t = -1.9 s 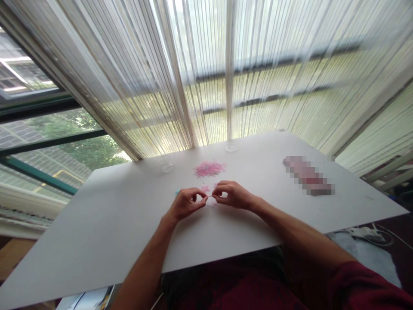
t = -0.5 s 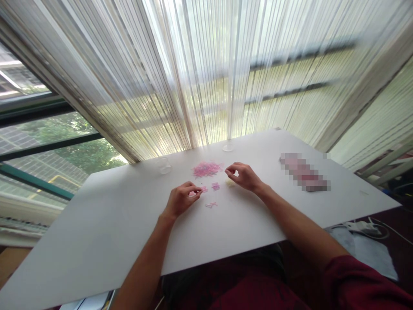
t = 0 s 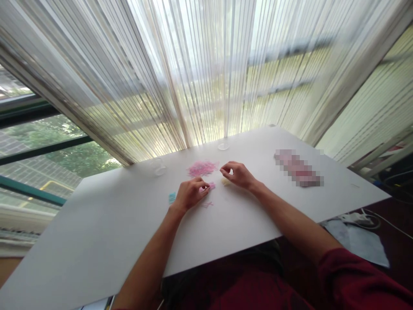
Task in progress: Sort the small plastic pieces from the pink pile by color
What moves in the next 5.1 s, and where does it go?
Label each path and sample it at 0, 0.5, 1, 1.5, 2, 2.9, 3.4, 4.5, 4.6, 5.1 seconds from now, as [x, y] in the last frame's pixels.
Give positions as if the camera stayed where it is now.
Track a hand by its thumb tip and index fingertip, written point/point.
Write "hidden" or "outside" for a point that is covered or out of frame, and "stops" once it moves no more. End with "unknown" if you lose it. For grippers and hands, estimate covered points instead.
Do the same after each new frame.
small pink plastic piece: hidden hidden hidden hidden [203, 200] [203, 195] [202, 196] [184, 187] [189, 190] [195, 190]
left hand: [209, 188]/[209, 189] [204, 188]/[205, 188] [201, 208]/[203, 207] [195, 201]/[197, 203] [200, 202]/[201, 203] [199, 199]/[200, 197] [199, 199]/[200, 197] [184, 190]/[185, 189] [187, 191]/[189, 191] [193, 192]/[195, 192]
right hand: [221, 171]/[221, 174] [221, 172]/[220, 175] [213, 198]/[212, 199] [212, 204]/[212, 206] [207, 200]/[206, 202] [208, 196]/[207, 197] [208, 196]/[207, 197] [206, 207]/[203, 208] [206, 208]/[203, 209] [211, 201]/[210, 203]

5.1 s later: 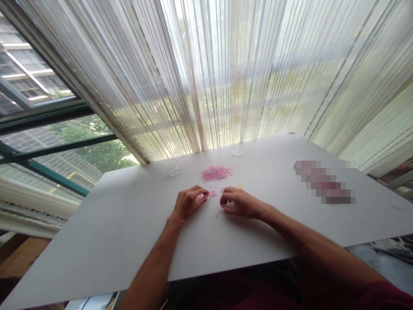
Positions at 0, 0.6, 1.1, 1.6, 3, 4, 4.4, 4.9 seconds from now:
left hand: [206, 195]/[208, 195] [200, 192]/[200, 192] [212, 199]/[214, 196] [198, 190]/[199, 190] [184, 191]/[184, 191] [221, 196]/[223, 196] [221, 196]/[222, 194] [217, 218]/[215, 214]
right hand: [225, 206]/[224, 209] [221, 199]/[217, 194] [221, 197]/[220, 198] [223, 196]/[221, 196] [236, 178]/[234, 180] [238, 176]/[236, 179] [236, 178]/[235, 180] [230, 206]/[228, 206]

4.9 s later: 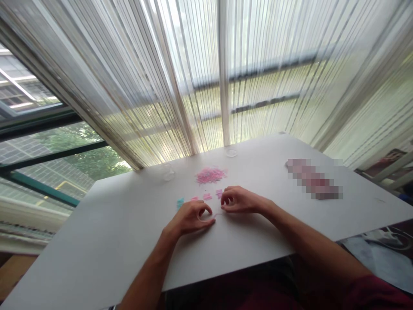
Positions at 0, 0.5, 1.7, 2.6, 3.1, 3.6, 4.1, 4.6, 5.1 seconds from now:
thin pink plastic stick: [214, 217] [214, 213] [194, 197] hidden hidden hidden hidden hidden hidden
left hand: [214, 220]/[211, 217] [212, 213]/[212, 214] [194, 197]/[195, 198] [203, 200]/[205, 200] [194, 197]/[195, 197] [210, 200]/[212, 198] [210, 201]/[213, 200] stops
right hand: [225, 208]/[224, 208] [219, 213]/[218, 214] [222, 198]/[220, 199] [224, 193]/[223, 195] [225, 192]/[224, 194] [229, 186]/[227, 187] [221, 199]/[219, 201] [219, 204]/[219, 203] [221, 201]/[220, 202]

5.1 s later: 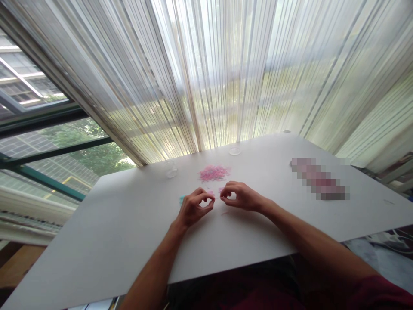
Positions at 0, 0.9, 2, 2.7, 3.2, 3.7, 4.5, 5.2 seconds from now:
thin pink plastic stick: [225, 214] [225, 214] [225, 214] [225, 214] [217, 200] [217, 198] [217, 198] hidden
left hand: [212, 201]/[214, 200] [193, 201]/[194, 201] [219, 193]/[219, 192] [220, 213]/[220, 214] [214, 201]/[214, 202] [214, 201]/[215, 200] [212, 200]/[214, 199] [202, 193]/[203, 193]
right hand: [223, 199]/[222, 200] [224, 196]/[222, 198] [233, 183]/[230, 186] [230, 188]/[228, 190] [222, 202]/[220, 202] [221, 200]/[219, 200] [223, 199]/[221, 200] [230, 185]/[228, 187]

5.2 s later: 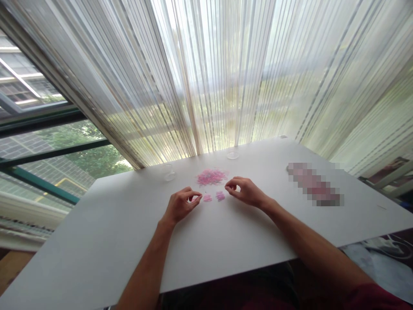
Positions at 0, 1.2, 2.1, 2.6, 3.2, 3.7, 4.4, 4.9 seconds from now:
left hand: [200, 198]/[201, 198] [205, 197]/[206, 196] [206, 197]/[207, 196] [211, 200]/[212, 199] [198, 196]/[199, 195] [190, 199]/[190, 199] [195, 200]/[195, 200] [206, 204]/[207, 203]
right hand: [228, 189]/[227, 192] [232, 185]/[231, 189] [225, 190]/[223, 189] [220, 198]/[219, 199] [225, 188]/[223, 191] stops

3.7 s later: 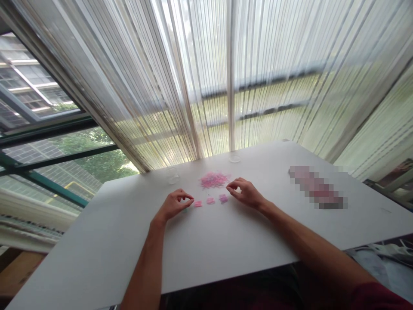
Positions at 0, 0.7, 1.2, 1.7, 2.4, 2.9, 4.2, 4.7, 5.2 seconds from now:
left hand: [193, 201]/[193, 201] [198, 202]/[198, 202] [209, 206]/[210, 205] [208, 206]/[208, 206] [211, 204]/[209, 201] [203, 191]/[204, 192] [215, 200]/[215, 199] [214, 202]/[215, 201] [215, 203]/[217, 202]
right hand: [228, 189]/[228, 192] [229, 189]/[227, 192] [229, 189]/[227, 192] [229, 189]/[227, 192] [230, 187]/[228, 190] [234, 180]/[233, 182] [223, 197]/[220, 193] [221, 205]/[217, 201] [221, 201]/[220, 203]

